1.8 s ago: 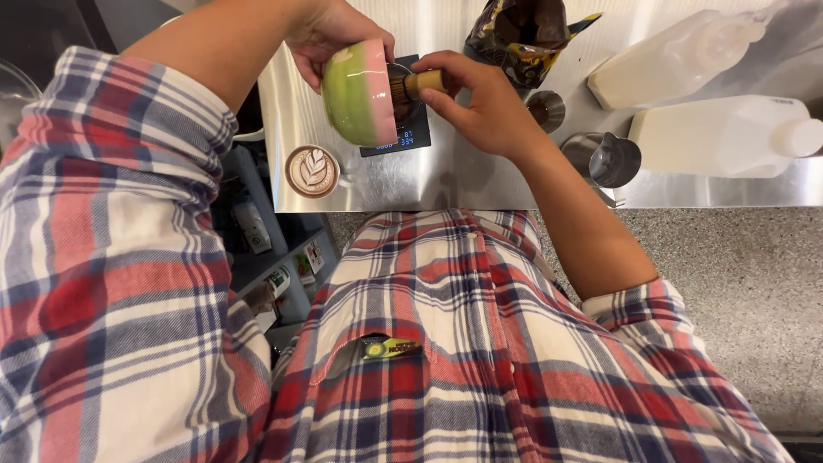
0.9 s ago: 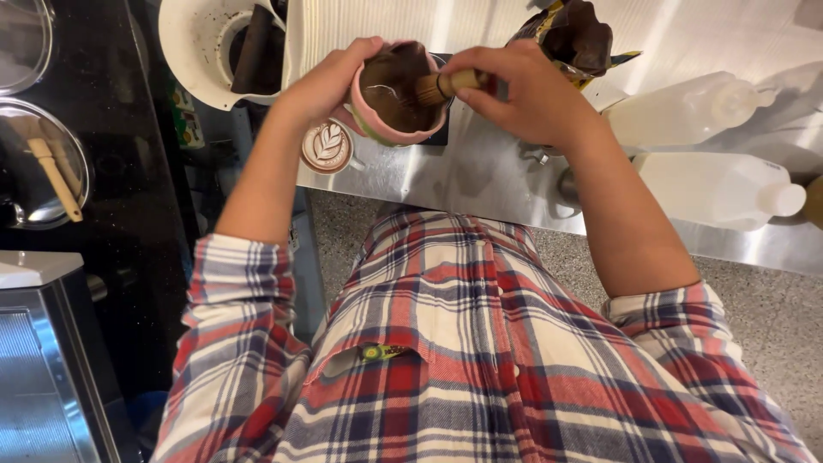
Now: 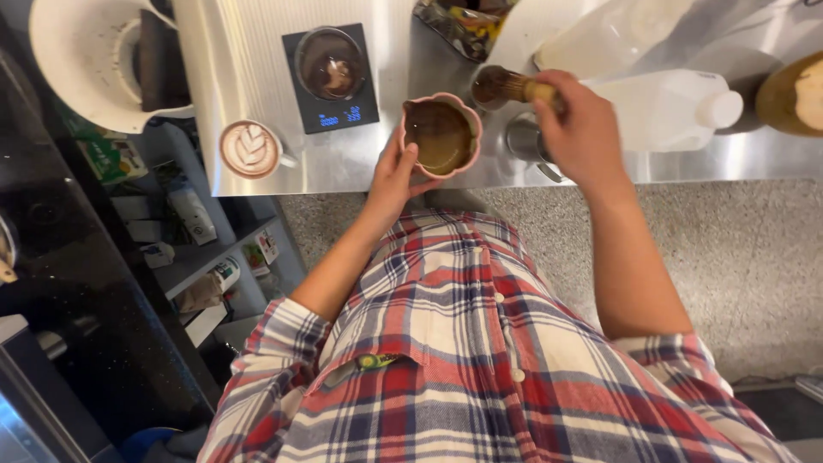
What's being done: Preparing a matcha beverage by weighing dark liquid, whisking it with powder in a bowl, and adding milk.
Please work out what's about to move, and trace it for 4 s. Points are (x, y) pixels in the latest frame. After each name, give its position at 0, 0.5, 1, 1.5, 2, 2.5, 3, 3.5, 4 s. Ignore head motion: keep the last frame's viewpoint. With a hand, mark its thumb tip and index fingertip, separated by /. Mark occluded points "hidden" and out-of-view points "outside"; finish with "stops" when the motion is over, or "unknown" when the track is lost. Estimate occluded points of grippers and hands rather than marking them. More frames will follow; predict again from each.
pink and green ceramic bowl: (440, 135) (435, 126) (428, 120) stops
bamboo whisk: (512, 87) (501, 98) (501, 98) (479, 190) (544, 192) (494, 162) (408, 126) stops
white jug cap: (723, 109) (723, 109) (723, 109) (723, 109) (723, 109) (723, 109) (723, 109) (723, 109) (552, 56)
left hand: (412, 145)/(410, 118) (413, 143)/(409, 125) (433, 163)/(446, 172) (443, 190)/(461, 184) (452, 182)/(454, 192) (352, 148)/(410, 120) (300, 98)/(368, 89) (336, 17)/outside outside
right hand: (539, 100)/(540, 73) (537, 131)/(544, 99) (648, 137)/(659, 130) (588, 186)/(577, 187) (490, 196)/(490, 177) (477, 158)/(486, 136) (495, 176)/(500, 170) (550, 91)/(600, 74) (517, 65)/(558, 51)

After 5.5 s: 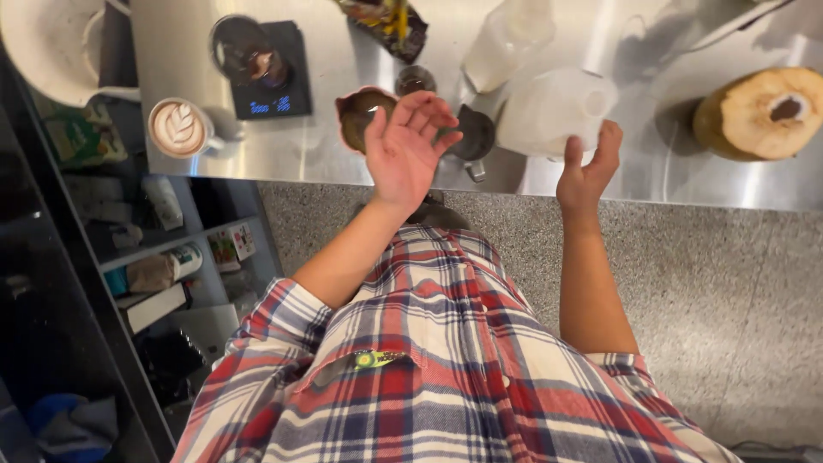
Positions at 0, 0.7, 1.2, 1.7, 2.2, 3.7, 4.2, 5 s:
white plastic milk jug: (556, 113) (622, 149) (513, 194) (436, 148) (433, 158) (431, 168) (447, 166) (450, 170)
left hand: (377, 108)/(428, 95) (358, 150)/(368, 170) (397, 141)/(399, 161) (216, 58)/(263, 26) (247, 36)/(294, 5) (260, 40)/(306, 16) (410, 199)/(406, 204) (423, 184)/(413, 185)
right hand: (582, 135)/(588, 123) (735, 199)/(709, 208) (599, 250)/(603, 216) (486, 115)/(491, 131) (449, 111)/(465, 126) (435, 120)/(458, 133) (476, 122)/(489, 133) (478, 133)/(493, 148)

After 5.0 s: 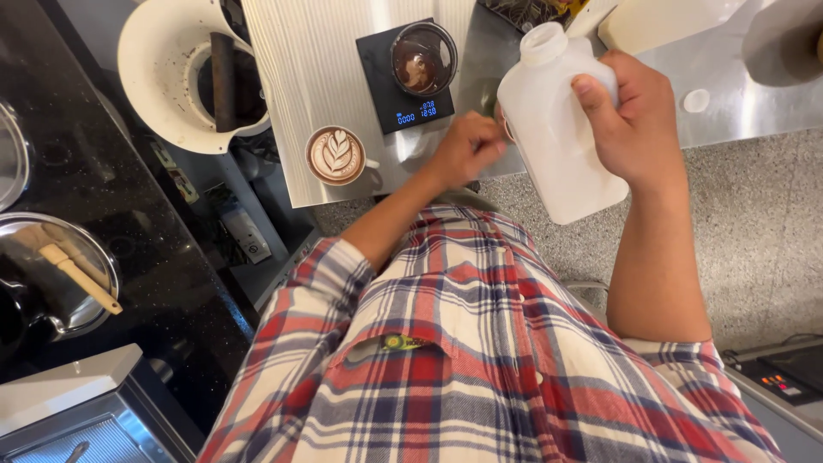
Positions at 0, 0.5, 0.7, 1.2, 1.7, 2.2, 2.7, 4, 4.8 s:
white plastic milk jug: (561, 126) (533, 116) (535, 115) (541, 119) stops
left hand: (499, 151)/(486, 153) (233, 34)/outside (264, 22)/outside (314, 14)/outside (320, 13)/outside (317, 13)/outside stops
right hand: (573, 81)/(586, 96) (533, 59)/(550, 68) (527, 58)/(548, 66) (525, 63)/(544, 73) (508, 68)/(523, 66) (497, 72)/(521, 68) (496, 73)/(519, 61) (501, 72)/(525, 62) (500, 67)/(523, 56)

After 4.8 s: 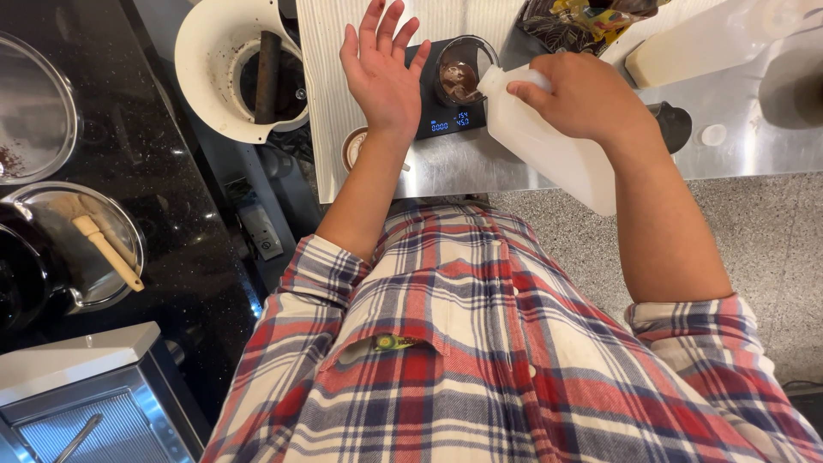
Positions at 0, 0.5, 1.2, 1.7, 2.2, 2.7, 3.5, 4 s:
white plastic milk jug: (549, 138) (551, 136) (537, 113) (709, 167) outside outside outside outside
left hand: (349, 33)/(383, 0) (355, 38)/(386, 4) (354, 53)/(385, 20) (502, 94)/(554, 87) (744, 110)/outside (794, 102)/outside (565, 131)/(593, 102) (461, 120)/(454, 94)
right hand: (514, 88)/(536, 80) (517, 85)/(541, 83) (548, 67)/(558, 78) (769, 167)/(738, 182) outside outside (765, 129)/(754, 136) (591, 9)/outside

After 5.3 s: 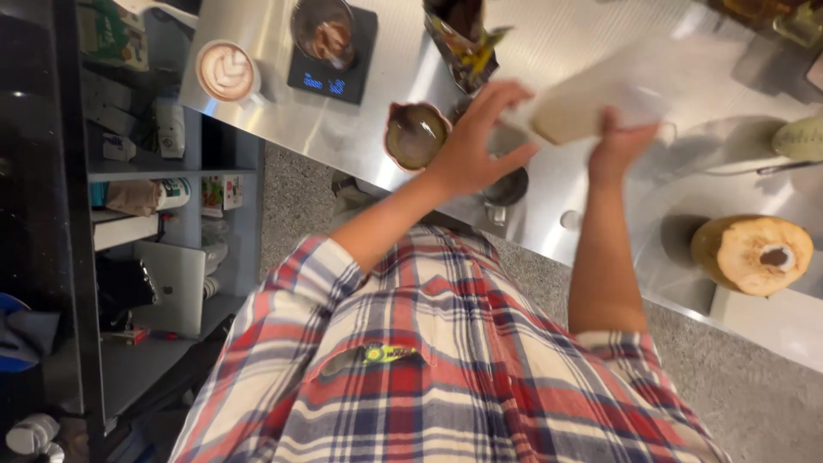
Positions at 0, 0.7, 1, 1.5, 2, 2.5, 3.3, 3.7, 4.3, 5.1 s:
translucent squeeze bottle: (617, 93) (449, 100) (460, 120) (460, 122) (454, 121) (446, 126) (412, 94) (509, 115) (657, 96) (657, 96)
clear cup: (323, 31) (323, 31) (323, 31) (353, 69) (357, 68) (367, 73) (372, 67) (381, 60) (375, 58) (430, 68)
left hand: (528, 151)/(525, 101) (348, 98)/(327, 47) (372, 114)/(351, 61) (376, 116)/(354, 58) (381, 114)/(351, 47) (386, 117)/(355, 43) (386, 113)/(353, 38) (377, 120)/(343, 48) (395, 92)/(347, 41) (445, 108)/(416, 28)
right hand: (613, 112)/(643, 92) (417, 119)/(431, 40) (422, 134)/(432, 59) (423, 138)/(431, 75) (416, 134)/(431, 74) (411, 135)/(429, 72) (398, 116)/(438, 53) (507, 123)/(586, 92) (612, 126)/(697, 112) (540, 72)/(558, 54)

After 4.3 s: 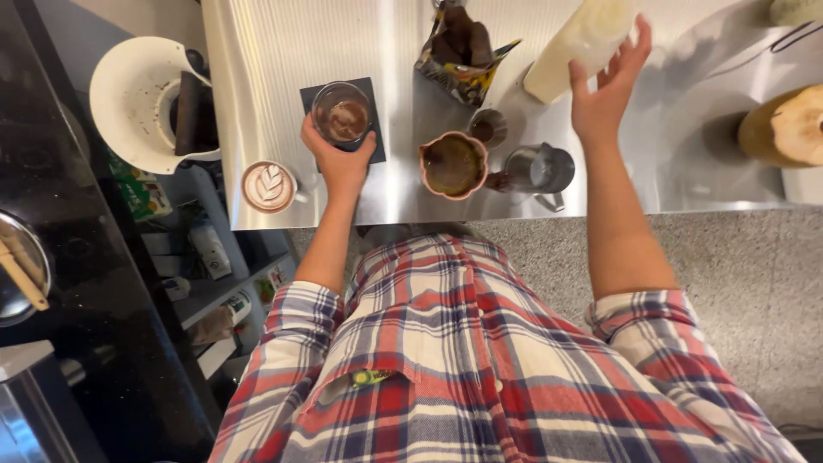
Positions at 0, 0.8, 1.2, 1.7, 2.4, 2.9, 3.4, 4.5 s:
clear cup: (342, 114) (391, 104) (395, 102) (398, 99) (401, 100) (408, 102) (408, 98) (404, 86)
long dark spoon: hidden hidden hidden hidden hidden hidden (494, 37) (456, 86)
left hand: (371, 134)/(313, 112) (419, 131)/(365, 78) (414, 128)/(376, 75) (412, 131)/(378, 73) (414, 132)/(380, 75) (422, 134)/(386, 77) (425, 133)/(387, 71) (421, 120)/(380, 59)
right hand: (579, 74)/(655, 26) (488, 65)/(496, 44) (462, 74)/(458, 54) (475, 48)/(476, 37) (453, 40)/(459, 38) (461, 59)/(463, 59) (544, 16)/(534, 22) (510, 97)/(505, 94)

